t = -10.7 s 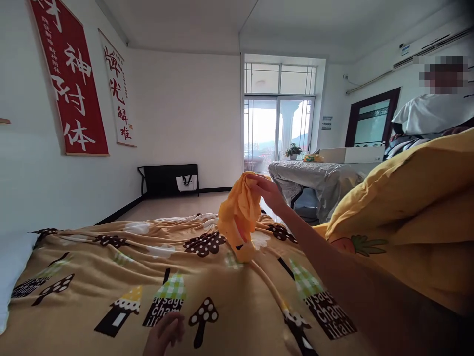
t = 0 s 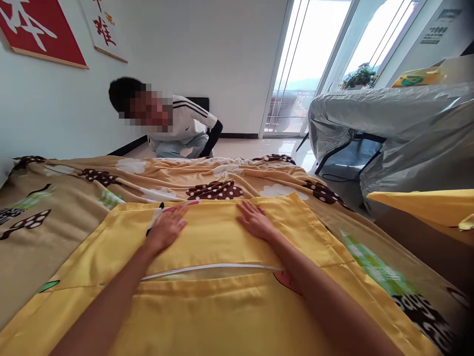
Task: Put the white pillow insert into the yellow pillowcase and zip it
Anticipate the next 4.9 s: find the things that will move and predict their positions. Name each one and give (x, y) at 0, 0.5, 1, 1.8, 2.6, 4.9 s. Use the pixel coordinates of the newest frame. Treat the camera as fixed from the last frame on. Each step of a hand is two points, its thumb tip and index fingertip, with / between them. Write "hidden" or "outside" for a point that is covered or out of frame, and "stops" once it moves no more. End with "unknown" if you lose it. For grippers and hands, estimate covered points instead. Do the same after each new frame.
yellow zippered pillowcase: (215, 282) (212, 282) (212, 286) (210, 283) (210, 285) (213, 269)
left hand: (184, 224)/(186, 212) (203, 227)/(203, 212) (115, 235)/(122, 224) (75, 274)/(90, 255) (213, 253)/(217, 234) unknown
right hand: (237, 220)/(237, 207) (229, 222)/(228, 209) (294, 217)/(296, 205) (284, 245)/(278, 230) (205, 318)/(194, 305) (199, 318)/(199, 289)

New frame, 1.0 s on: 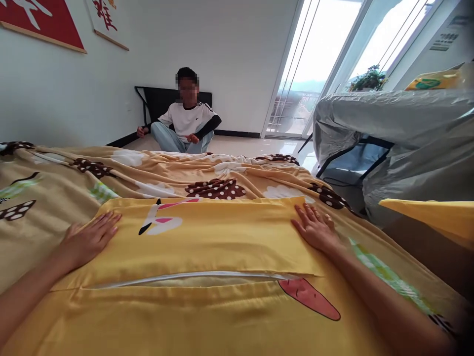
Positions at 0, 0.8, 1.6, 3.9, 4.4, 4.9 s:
yellow zippered pillowcase: (207, 287) (206, 284) (205, 286) (210, 269) stops
white pillow insert: outside outside outside outside outside (239, 64)
left hand: (105, 230)/(114, 218) (55, 273)/(75, 252) (212, 255)/(216, 234) unknown
right hand: (298, 220)/(300, 207) (287, 249)/(280, 232) (201, 329)/(188, 313) (195, 330)/(195, 295) outside unknown

